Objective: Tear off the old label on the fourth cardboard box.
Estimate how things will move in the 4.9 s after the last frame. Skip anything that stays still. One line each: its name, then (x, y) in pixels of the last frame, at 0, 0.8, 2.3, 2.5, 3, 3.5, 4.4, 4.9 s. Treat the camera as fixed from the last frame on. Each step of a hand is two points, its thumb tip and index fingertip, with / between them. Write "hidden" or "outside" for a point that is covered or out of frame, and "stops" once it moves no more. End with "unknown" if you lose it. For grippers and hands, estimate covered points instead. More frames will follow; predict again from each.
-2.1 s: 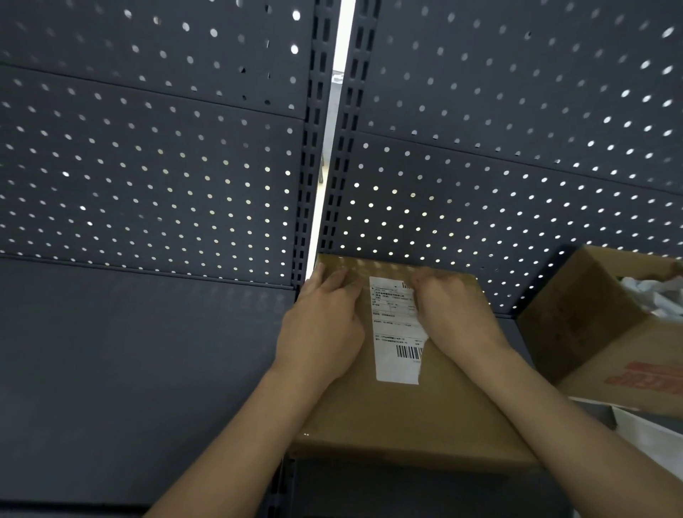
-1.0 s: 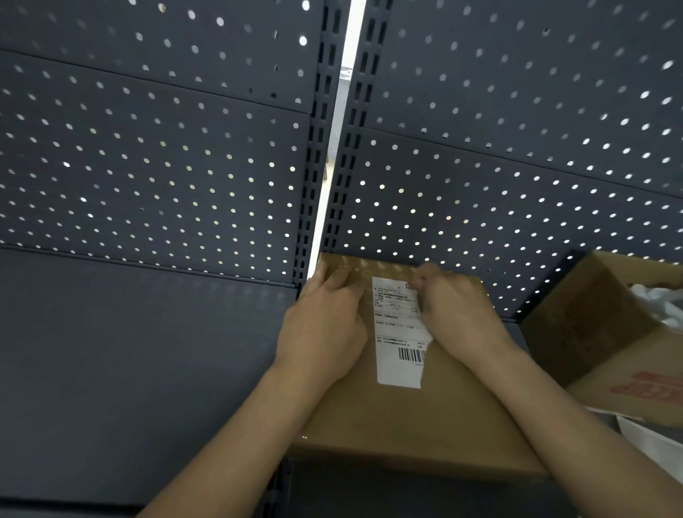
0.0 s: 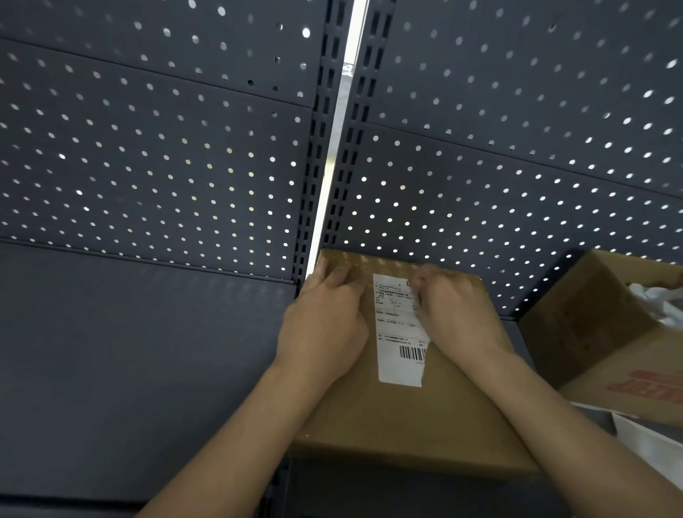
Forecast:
right hand: (428, 293)/(419, 294) (437, 338)/(429, 321) (437, 286)/(423, 293) (433, 287)/(423, 286) (417, 285)/(413, 279) (426, 289)/(419, 304) (440, 285)/(440, 295) (464, 277)/(448, 281)

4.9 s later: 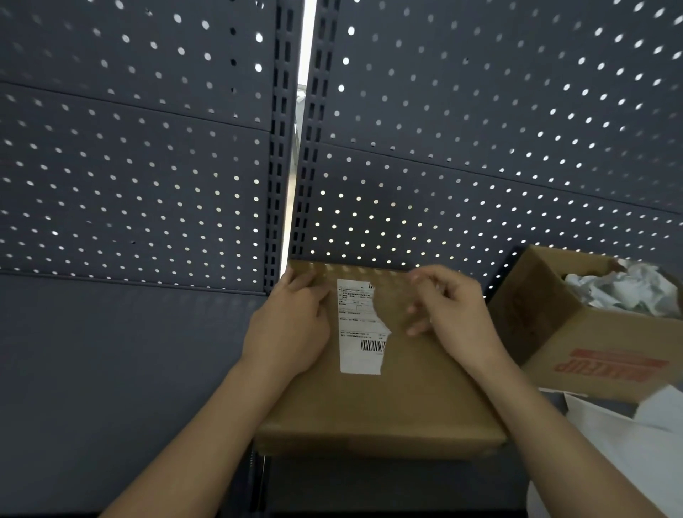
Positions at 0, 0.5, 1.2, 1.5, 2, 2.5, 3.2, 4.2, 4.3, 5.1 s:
right hand: (416, 275)/(402, 279) (379, 277)/(374, 284) (385, 287)/(378, 288) (383, 279)/(374, 274) (379, 279)/(375, 283) (384, 282)/(377, 280) (380, 283)/(375, 290) (385, 273)/(388, 291) (390, 272)/(387, 289) (375, 281)/(370, 286)

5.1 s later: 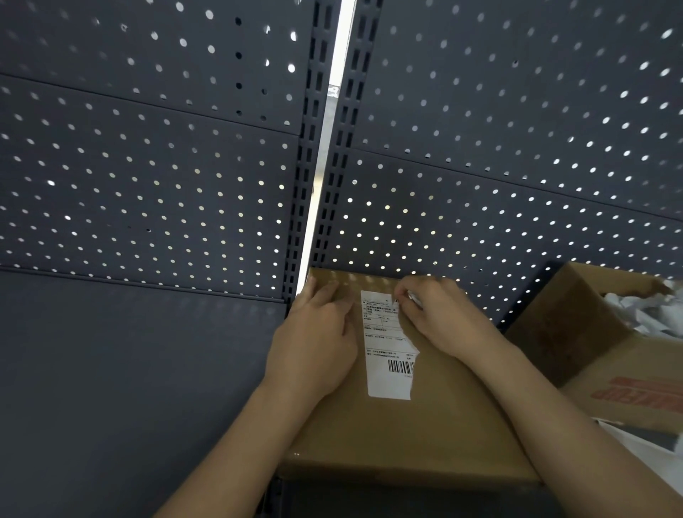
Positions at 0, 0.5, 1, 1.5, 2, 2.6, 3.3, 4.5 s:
right hand: (401, 294)/(395, 298) (405, 297)/(397, 302) (404, 301)/(399, 304) (399, 298)/(394, 302) (405, 299)/(402, 307) (398, 308)/(394, 307) (411, 311)/(407, 320) (404, 349)/(391, 334)

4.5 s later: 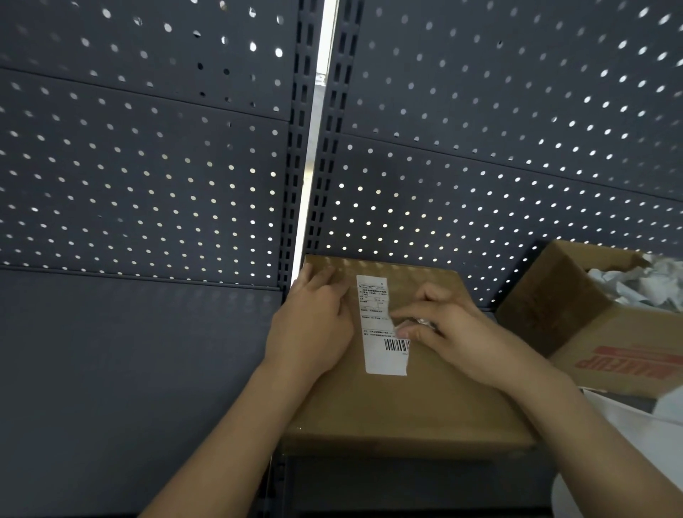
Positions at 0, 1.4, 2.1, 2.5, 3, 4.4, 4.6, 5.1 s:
left hand: (336, 292)/(351, 275) (337, 294)/(351, 270) (340, 292)/(352, 267) (341, 292)/(353, 270) (336, 288)/(340, 268) (343, 292)/(331, 261) stops
right hand: (398, 328)/(385, 315) (404, 335)/(406, 337) (416, 305)/(408, 320) (410, 279)/(389, 277) (365, 272)/(355, 272) (369, 277)/(353, 277) (376, 277)/(367, 280) (360, 270)/(359, 275)

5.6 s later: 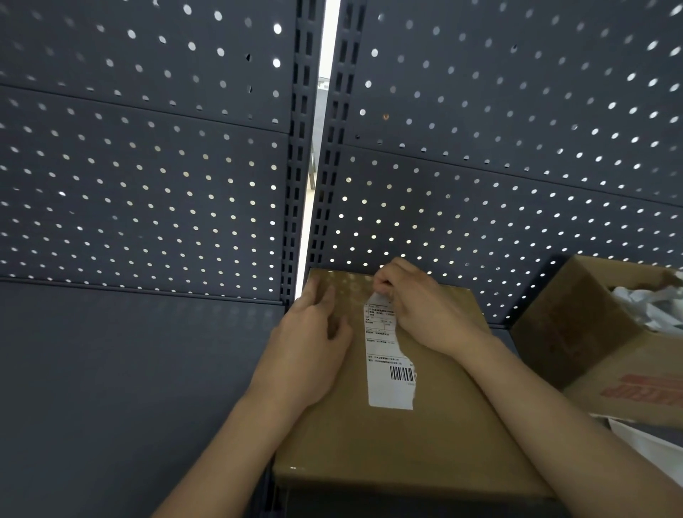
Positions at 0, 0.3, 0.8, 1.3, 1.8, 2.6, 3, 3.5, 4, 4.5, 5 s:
old white shipping label: (386, 352) (386, 351) (387, 354) (387, 353) (387, 353) (394, 353) (395, 356) (395, 372) (394, 378) (399, 387) (422, 387)
right hand: (397, 291)/(382, 297) (378, 283)/(370, 284) (378, 299)/(373, 302) (387, 289)/(386, 303) (377, 299)/(396, 310) (404, 310)/(425, 315) (398, 314)/(411, 316) (387, 349)/(369, 319) (400, 348)/(390, 352) (407, 347)/(408, 364) (385, 384)/(432, 373)

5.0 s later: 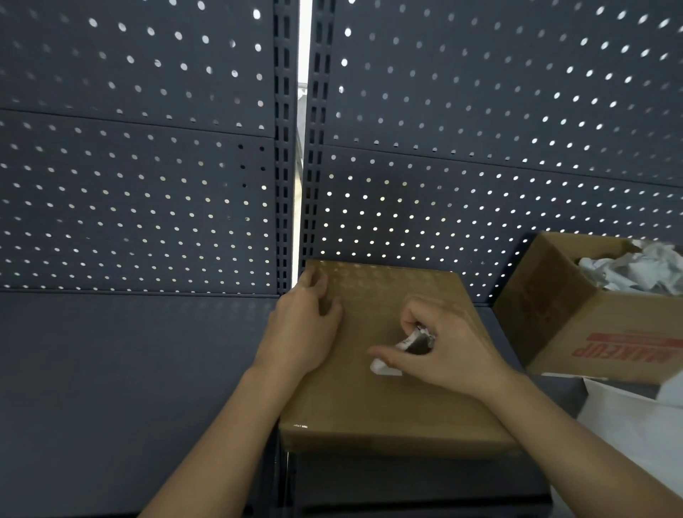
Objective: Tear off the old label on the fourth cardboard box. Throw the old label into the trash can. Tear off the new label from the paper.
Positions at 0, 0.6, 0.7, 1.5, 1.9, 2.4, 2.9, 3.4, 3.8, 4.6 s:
old white shipping label: (403, 348) (448, 323) (452, 319) outside outside outside outside outside stops
long paper strip of new labels: (638, 429) (638, 429) (638, 429) outside outside outside outside outside outside outside
left hand: (336, 294)/(328, 264) (335, 296)/(333, 284) (335, 297)/(336, 292) outside/(669, 423) (672, 445)/(660, 421) (609, 369)/(652, 354) (596, 342)/(616, 332) (583, 320)/(637, 324) (604, 319)/(658, 322) outside/(681, 299)
right hand: (372, 350)/(413, 337) (431, 298)/(411, 271) (438, 297)/(418, 282) outside outside/(662, 259) (671, 276)/(666, 267) outside outside outside outside

